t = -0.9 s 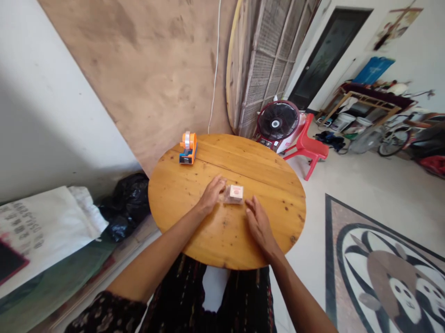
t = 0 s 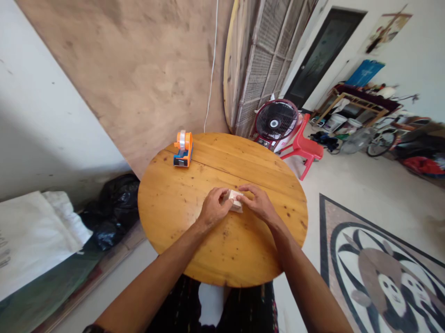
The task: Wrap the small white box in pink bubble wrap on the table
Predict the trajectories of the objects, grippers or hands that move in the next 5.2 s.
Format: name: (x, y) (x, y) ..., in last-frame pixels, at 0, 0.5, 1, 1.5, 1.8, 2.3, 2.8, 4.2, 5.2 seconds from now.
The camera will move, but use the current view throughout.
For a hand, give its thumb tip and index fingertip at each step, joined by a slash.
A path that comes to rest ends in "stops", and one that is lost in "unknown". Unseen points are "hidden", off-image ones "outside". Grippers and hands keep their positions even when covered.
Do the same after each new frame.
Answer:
small white box: (235, 200) (235, 199) (239, 203) (239, 205) (240, 203) (243, 213) (242, 208) stops
pink bubble wrap: (235, 202) (235, 200) (239, 199) (240, 195) (241, 194) (242, 201) (240, 202) (242, 202) (242, 198)
left hand: (230, 200)/(231, 193) (229, 201)/(231, 188) (234, 209)/(236, 192) (232, 213)/(236, 202) (234, 211)/(234, 209) (237, 210)/(232, 216) (232, 190)/(235, 190) (235, 187)/(237, 180) (238, 193)/(229, 191)
right hand: (238, 196)/(237, 191) (238, 189)/(237, 192) (246, 182)/(244, 186) (248, 174)/(247, 178) (248, 171)/(246, 174) (250, 172)/(251, 175) (250, 174)/(250, 176) (250, 184)/(248, 188) (255, 182)/(255, 188)

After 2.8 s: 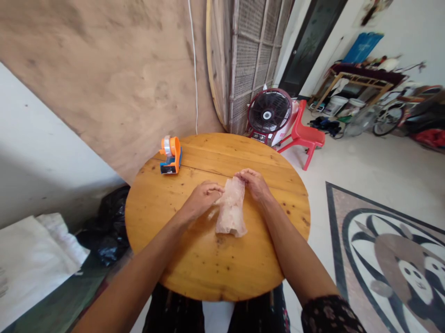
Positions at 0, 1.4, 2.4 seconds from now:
left hand: (221, 194)/(225, 194) (226, 189)/(228, 182) (229, 196)/(219, 196)
right hand: (240, 174)/(241, 176) (242, 184)/(241, 190) (248, 182)/(249, 188)

